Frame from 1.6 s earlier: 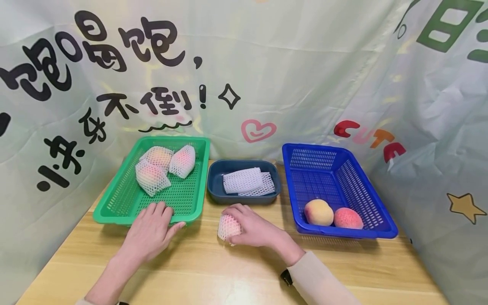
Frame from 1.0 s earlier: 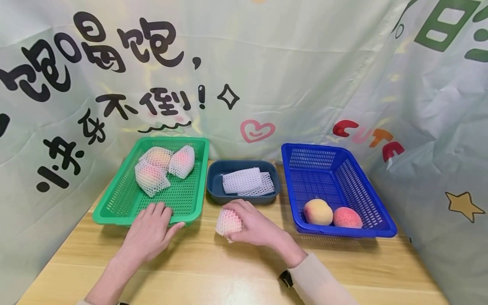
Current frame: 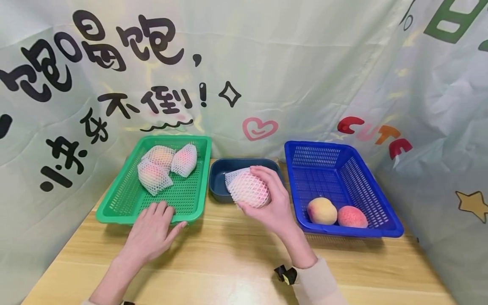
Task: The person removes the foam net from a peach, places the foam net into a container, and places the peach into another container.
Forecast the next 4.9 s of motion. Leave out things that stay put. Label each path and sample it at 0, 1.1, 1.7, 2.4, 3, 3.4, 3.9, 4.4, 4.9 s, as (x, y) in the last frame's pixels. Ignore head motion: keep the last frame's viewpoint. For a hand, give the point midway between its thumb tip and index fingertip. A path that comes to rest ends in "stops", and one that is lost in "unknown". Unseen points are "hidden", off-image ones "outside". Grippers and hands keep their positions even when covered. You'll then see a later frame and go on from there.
pink and yellow peach: (251, 191) (258, 188) (248, 190) (243, 190) (237, 188) (234, 186) (231, 186) (235, 189) (239, 188)
white foam net: (249, 191) (256, 188) (247, 190) (243, 190) (242, 187) (241, 186) (237, 187) (242, 190) (245, 191)
left hand: (180, 223) (225, 180) (250, 180) (248, 182) (242, 183) (239, 181) (236, 179) (240, 182) (246, 184)
right hand: (249, 189) (256, 186) (248, 191) (243, 192) (272, 174) (270, 178) (257, 191) (250, 194) (248, 196)

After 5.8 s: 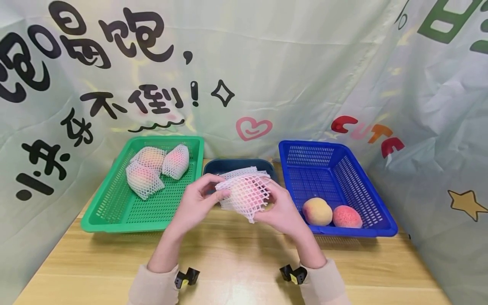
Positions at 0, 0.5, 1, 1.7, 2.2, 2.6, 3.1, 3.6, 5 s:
pink and yellow peach: (248, 195) (258, 190) (273, 181) (324, 180) (346, 190) (347, 191) (337, 194) (336, 194) (330, 196)
white foam net: (243, 194) (239, 191) (233, 187) (229, 181) (243, 182) (246, 183) (246, 183) (248, 182) (243, 182)
left hand: (232, 190) (225, 186) (219, 181) (212, 173) (228, 174) (233, 175) (233, 179) (241, 181) (225, 172)
right hand: (255, 200) (262, 191) (278, 180) (329, 178) (352, 188) (351, 189) (342, 191) (339, 189) (346, 195)

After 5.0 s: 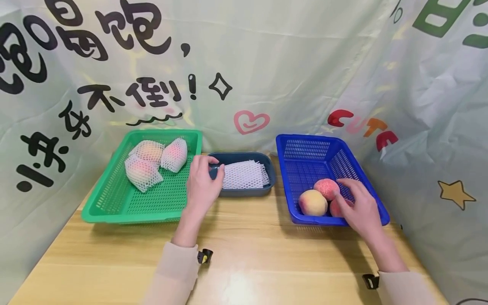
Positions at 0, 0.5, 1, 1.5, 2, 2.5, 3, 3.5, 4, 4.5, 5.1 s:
pink and yellow peach: (175, 155) (175, 155) (175, 155) (175, 155) (177, 153) (176, 153) (179, 153) (178, 142) (185, 128) (197, 130) (213, 169)
white foam net: (174, 157) (174, 157) (174, 157) (174, 157) (177, 154) (178, 153) (180, 153) (180, 142) (187, 129) (200, 131) (216, 170)
left hand: (223, 165) (196, 160) (188, 135) (187, 127) (184, 143) (182, 154) (186, 153) (187, 138) (194, 125) (205, 129) (223, 170)
right hand: (341, 188) (330, 213) (324, 222) stops

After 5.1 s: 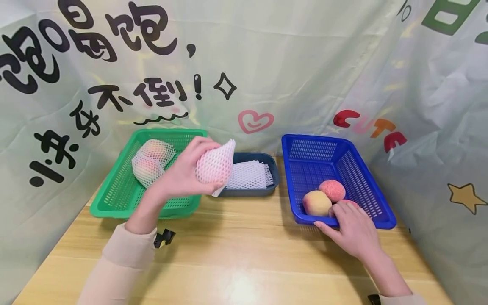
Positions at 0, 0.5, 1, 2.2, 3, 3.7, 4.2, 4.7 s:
pink and yellow peach: (213, 167) (232, 198) (240, 219) (240, 225) (236, 225) stops
white foam net: (216, 167) (234, 198) (243, 219) (243, 225) (238, 226) (233, 227) stops
left hand: (226, 169) (244, 202) (250, 219) (251, 224) (248, 222) (223, 200) (194, 209) (190, 214)

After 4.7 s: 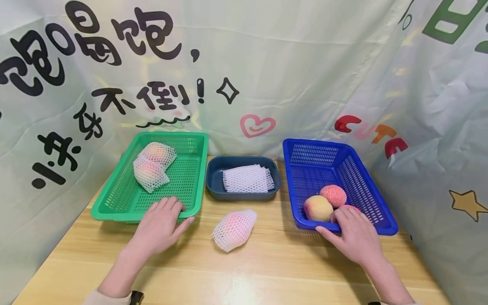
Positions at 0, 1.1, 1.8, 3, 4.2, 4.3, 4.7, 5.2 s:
pink and yellow peach: (234, 230) (234, 230) (234, 230) (231, 232) (250, 193) (256, 188) (261, 186) (252, 186)
white foam net: (234, 230) (234, 230) (234, 230) (228, 233) (243, 196) (249, 190) (255, 187) (250, 186)
left hand: (191, 217) (190, 217) (190, 217) (190, 217) (194, 211) (197, 205) (220, 181) (251, 178)
right hand: (330, 228) (320, 215) (265, 213) (228, 228) (247, 192) (253, 188) (260, 185) (255, 189)

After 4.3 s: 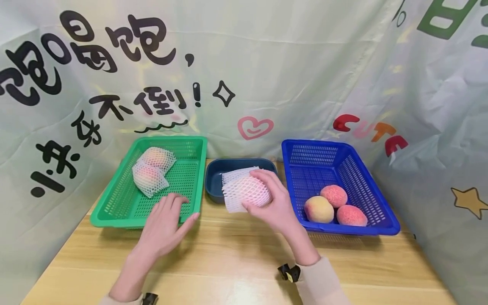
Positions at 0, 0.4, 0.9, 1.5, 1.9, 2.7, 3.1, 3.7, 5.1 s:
pink and yellow peach: (253, 191) (258, 189) (249, 189) (244, 188) (237, 184) (235, 184) (238, 187) (241, 189) (253, 187)
white foam net: (246, 193) (252, 190) (247, 189) (244, 188) (239, 183) (238, 185) (241, 188) stops
left hand: (195, 208) (217, 184) (248, 181) (246, 183) (239, 179) (238, 178) (242, 182) (248, 184) (241, 185)
right hand: (250, 190) (257, 187) (251, 192) (252, 189) (275, 177) (262, 189) (257, 190) (255, 191) (263, 187)

